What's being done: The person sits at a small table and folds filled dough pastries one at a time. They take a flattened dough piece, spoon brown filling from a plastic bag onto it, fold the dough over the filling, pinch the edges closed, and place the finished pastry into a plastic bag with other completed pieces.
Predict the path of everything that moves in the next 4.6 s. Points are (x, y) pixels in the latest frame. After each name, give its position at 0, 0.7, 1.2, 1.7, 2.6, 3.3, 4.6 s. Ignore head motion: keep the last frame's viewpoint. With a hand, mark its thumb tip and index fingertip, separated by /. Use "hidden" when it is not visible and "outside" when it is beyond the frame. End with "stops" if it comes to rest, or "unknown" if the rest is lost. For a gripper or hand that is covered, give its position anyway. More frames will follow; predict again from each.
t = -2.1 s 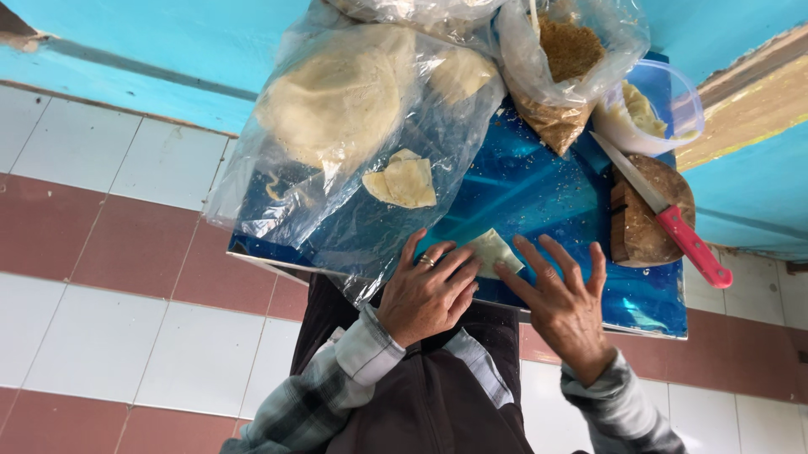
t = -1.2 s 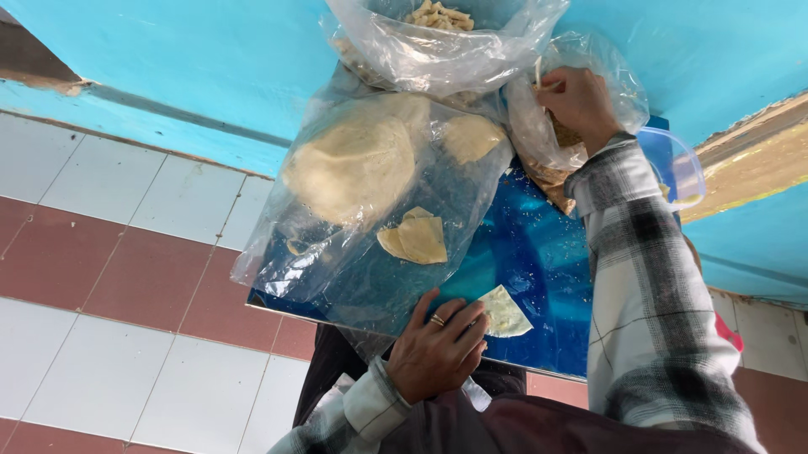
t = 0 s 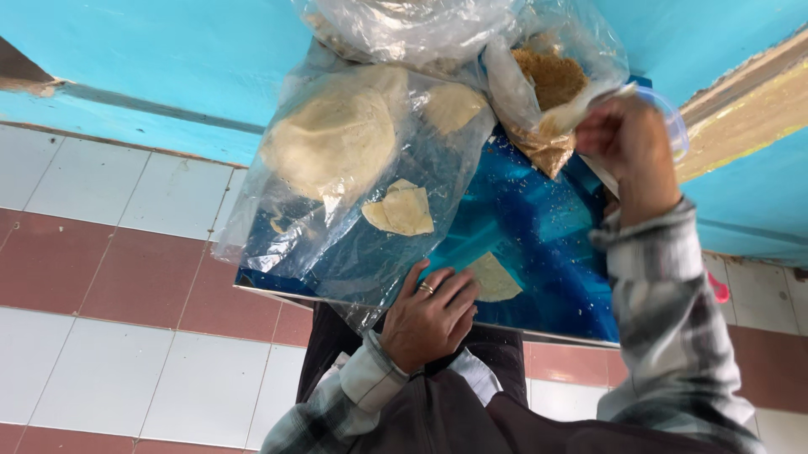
thin dough wrapper: (494, 279) (490, 277) (489, 279) (488, 281) (485, 279) (484, 266) (485, 264)
cream plastic spoon: (576, 110) (508, 281) (537, 259) (537, 75) stops
left hand: (471, 311)/(476, 287) (475, 287)/(477, 258) (472, 294)/(475, 262) (457, 286)/(450, 278) (468, 306)/(477, 289) (469, 282)/(474, 273) (468, 271)/(471, 264)
right hand: (610, 99)/(595, 108) (517, 286)/(519, 277) (550, 265)/(548, 257) (553, 153)/(568, 156) (491, 310)/(497, 289) (483, 282)/(487, 274) (491, 280)/(491, 269)

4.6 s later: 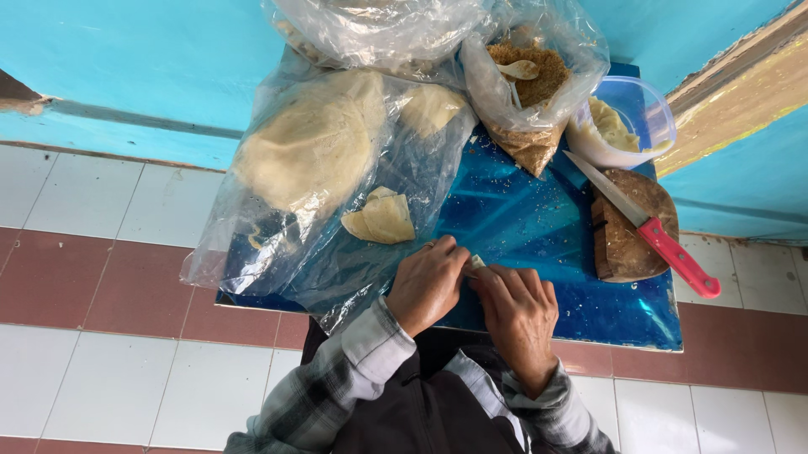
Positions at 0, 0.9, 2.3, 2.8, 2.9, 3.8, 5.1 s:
left hand: (458, 272)/(460, 265) (462, 257)/(474, 248) (472, 277)/(470, 244) (457, 320)/(464, 301) (462, 322)/(467, 304) (465, 316)/(463, 292) (465, 317)/(462, 293)
right hand: (480, 280)/(480, 269) (598, 147)/(599, 160) (506, 250)/(499, 230) (600, 150)/(613, 137) (602, 155)/(615, 139) (518, 283)/(490, 255) (519, 91)/(509, 85)

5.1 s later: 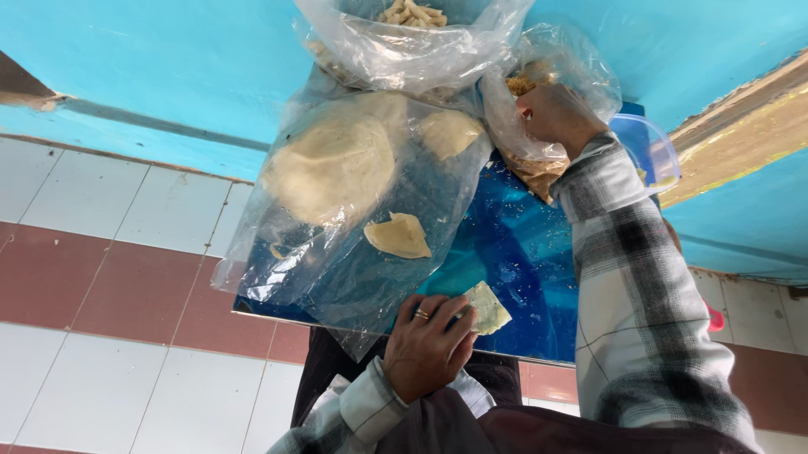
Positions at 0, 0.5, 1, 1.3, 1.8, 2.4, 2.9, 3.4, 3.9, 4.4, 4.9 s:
cream plastic spoon: (519, 86) (518, 83) (527, 97) (527, 97) (539, 69) (531, 72) stops
small translucent plastic spoon: hidden hidden (541, 120) (541, 120) (541, 120) (549, 122) (571, 125) (528, 257) (497, 314) (500, 318) (498, 308)
left hand: (473, 337)/(472, 313) (471, 336)/(471, 313) (463, 336)/(466, 314) (464, 342)/(466, 318) (467, 342)/(468, 318) (468, 338)/(471, 312) (458, 309)/(449, 297) (457, 309)/(451, 301) (466, 319)/(464, 285) (478, 315)/(469, 284) (457, 317)/(453, 297)
right hand: (528, 121)/(518, 115) (527, 109)/(519, 99) (553, 97)/(541, 97) (535, 126)/(549, 129) (543, 117)/(546, 120) (564, 116)/(564, 119) (595, 125)/(596, 125) (552, 256)/(546, 252) (514, 314)/(511, 306) (517, 319)/(512, 312) (528, 312)/(524, 306)

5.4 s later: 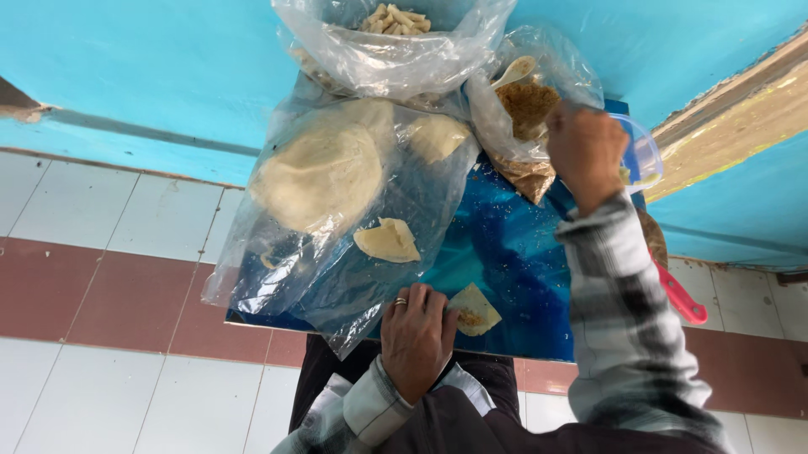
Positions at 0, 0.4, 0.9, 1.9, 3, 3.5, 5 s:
small translucent plastic spoon: (509, 219) (530, 136) stops
left hand: (456, 311)/(442, 309) (461, 318)/(448, 318) (458, 319)/(454, 311) (449, 329)/(459, 321) (457, 318)/(460, 308) (454, 315)/(457, 310) (455, 307)/(463, 295)
right hand: (555, 119)/(554, 122) (556, 191)/(562, 183) (489, 323)/(497, 314) (476, 338)/(473, 320) (472, 322)/(472, 313) (468, 326)/(470, 310) (477, 309)/(473, 293)

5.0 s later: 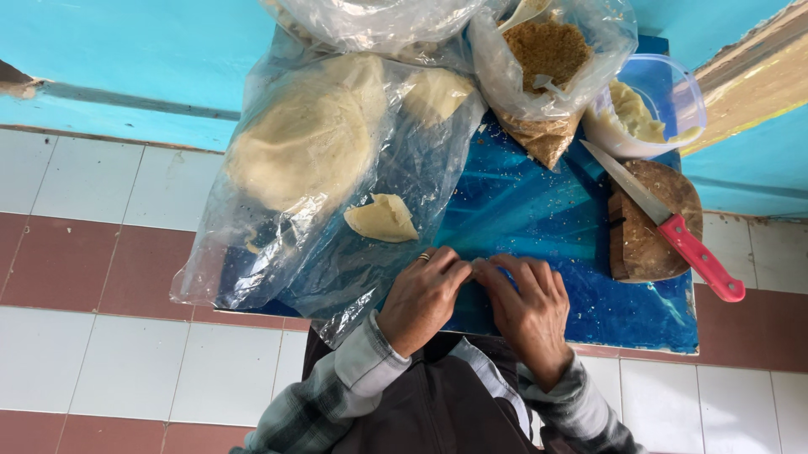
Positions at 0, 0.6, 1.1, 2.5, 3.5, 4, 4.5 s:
thin dough wrapper: (473, 269) (481, 230) hidden hidden hidden hidden hidden
thin dough wrapper: hidden hidden hidden hidden (442, 248) (489, 262) (496, 271)
small stack of cut dough wrappers: (383, 219) (383, 219) (383, 219) (381, 209) (402, 260) (359, 230) (363, 237)
left hand: (462, 280)/(470, 268) (442, 281)/(453, 265) (447, 284)/(456, 268) (371, 243)/(362, 223) (399, 264)/(394, 256) (397, 269)/(392, 235) (474, 318)/(474, 289)
right hand: (485, 282)/(481, 266) (478, 239)/(485, 202) outside (401, 215)/(398, 204) (465, 243)/(456, 237) (504, 288)/(489, 270) (620, 147)/(644, 129)

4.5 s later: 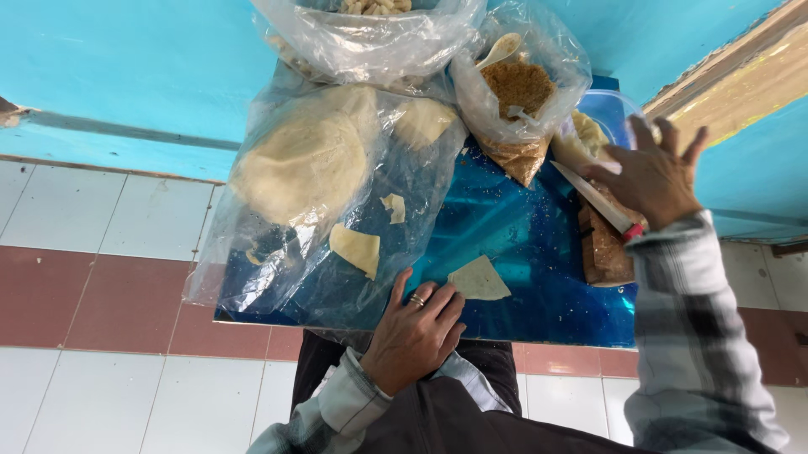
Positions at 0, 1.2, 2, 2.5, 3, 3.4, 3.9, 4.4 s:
right hand: (582, 172)/(601, 156) (579, 217)/(560, 187) (583, 172)/(591, 153) (525, 276)/(496, 252) (527, 273)/(493, 259) (525, 274)/(492, 258) (525, 282)/(491, 273) (557, 256)/(542, 253)

